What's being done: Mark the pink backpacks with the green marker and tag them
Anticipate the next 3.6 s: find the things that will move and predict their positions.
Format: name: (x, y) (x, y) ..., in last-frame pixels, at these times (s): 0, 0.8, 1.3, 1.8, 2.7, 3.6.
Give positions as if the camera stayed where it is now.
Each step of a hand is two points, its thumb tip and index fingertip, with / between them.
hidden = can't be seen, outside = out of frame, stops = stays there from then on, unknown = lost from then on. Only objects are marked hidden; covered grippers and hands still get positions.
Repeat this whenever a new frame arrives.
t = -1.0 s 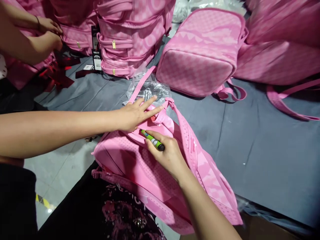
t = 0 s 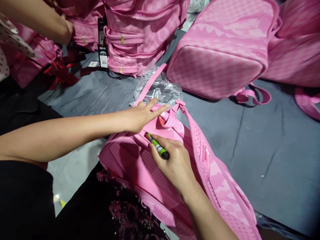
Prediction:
green marker: (158, 146) (155, 143) (175, 177) (180, 136) (183, 113) (137, 200)
pink backpack: (170, 173) (161, 170) (149, 185) (153, 159) (139, 164) (115, 198)
left hand: (138, 123)/(169, 105) (140, 123)/(168, 106) (123, 128)/(148, 114) (112, 141)/(134, 131) (106, 134)/(126, 126) (119, 171)/(124, 160)
right hand: (150, 143)/(147, 134) (148, 142)/(145, 134) (172, 163)/(156, 151) (163, 118)/(159, 110) (161, 110)/(161, 110) (121, 174)/(112, 171)

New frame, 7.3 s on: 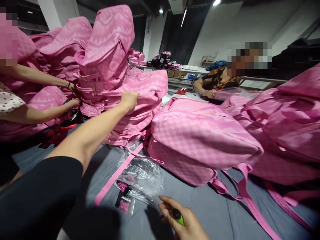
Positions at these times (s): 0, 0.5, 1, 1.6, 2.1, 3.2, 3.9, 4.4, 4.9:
green marker: (178, 216) hidden hidden outside outside outside outside outside outside
pink backpack: (140, 90) (128, 59) outside outside outside outside outside (99, 238) (102, 236)
right hand: (161, 206)/(157, 200) (105, 207)/(116, 175) unknown

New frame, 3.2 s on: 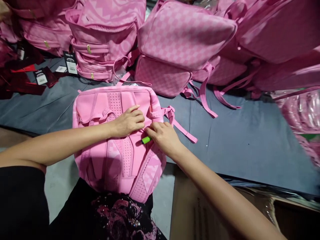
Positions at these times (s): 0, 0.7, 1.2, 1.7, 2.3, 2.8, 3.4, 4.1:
green marker: (147, 139) (145, 130) (146, 128) (147, 126) (143, 136) (144, 131) (166, 124) (162, 137)
pink backpack: (119, 140) (117, 139) (115, 136) (116, 135) (116, 136) (116, 133) (115, 137) (117, 134)
left hand: (141, 126)/(141, 128) (140, 125)/(140, 126) (139, 124)/(139, 126) (140, 122)/(141, 123) (140, 123)/(138, 125) (134, 99)/(133, 92) (139, 123)/(140, 114) (140, 127)/(137, 131)

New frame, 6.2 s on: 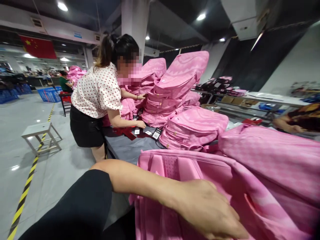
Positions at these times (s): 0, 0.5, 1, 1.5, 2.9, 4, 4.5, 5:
green marker: hidden hidden hidden outside (236, 237) (236, 237) (202, 214) (195, 206)
pink backpack: (210, 193) (197, 209) outside outside outside outside outside outside
left hand: outside/(220, 234) outside outside/(190, 236) (211, 226)/(243, 213) (208, 219)/(233, 213) (202, 209)/(232, 210) (166, 201)/(193, 189) (161, 189)/(181, 180)

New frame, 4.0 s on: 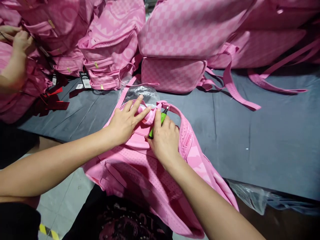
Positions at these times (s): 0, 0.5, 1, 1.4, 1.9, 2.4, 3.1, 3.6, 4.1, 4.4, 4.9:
green marker: (158, 123) (137, 128) (133, 126) (129, 136) (118, 139) (119, 143) (118, 144) (108, 150) (145, 125) (157, 117) (163, 115)
pink backpack: (158, 170) (152, 171) (143, 169) (138, 171) (129, 172) (126, 167) (128, 166) (126, 173) (129, 164) (132, 160) (133, 164)
left hand: (135, 125)/(151, 108) (110, 143)/(121, 117) (105, 136)/(114, 115) (108, 136)/(112, 114) (109, 136)/(113, 113) (110, 136)/(114, 113) (108, 134)/(113, 113) (100, 140)/(104, 121) (98, 140)/(100, 123) (100, 139)/(100, 123) (107, 138)/(113, 121)
right hand: (150, 135)/(158, 110) (135, 137)/(132, 116) (128, 137)/(129, 114) (122, 143)/(125, 120) (114, 141)/(112, 140) (114, 144)/(112, 140) (112, 145)/(111, 140) (104, 150)/(101, 149) (144, 118)/(141, 109) (136, 125)/(135, 118) (149, 116)/(150, 118)

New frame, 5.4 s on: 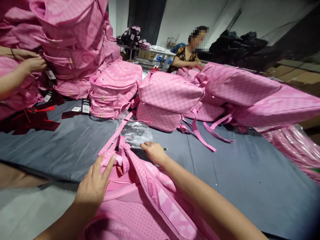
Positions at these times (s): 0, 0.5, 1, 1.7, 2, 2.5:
green marker: (163, 149) (156, 146) (166, 149) (147, 193) (141, 186) (144, 180)
pink backpack: (138, 203) (140, 195) (139, 199) (133, 234) (138, 219) (133, 217)
black hang tag: (141, 146) (136, 144) (142, 144) (122, 182) (122, 176) (111, 186)
left hand: (106, 174)/(114, 157) (108, 171)/(116, 153) (106, 171)/(115, 152) (113, 186)/(117, 183) (101, 191)/(105, 185) (97, 191)/(91, 175)
right hand: (145, 150)/(142, 150) (142, 147)/(140, 147) (151, 148)/(143, 142) (138, 182)/(132, 184) (138, 180)/(131, 181) (119, 183)/(117, 186)

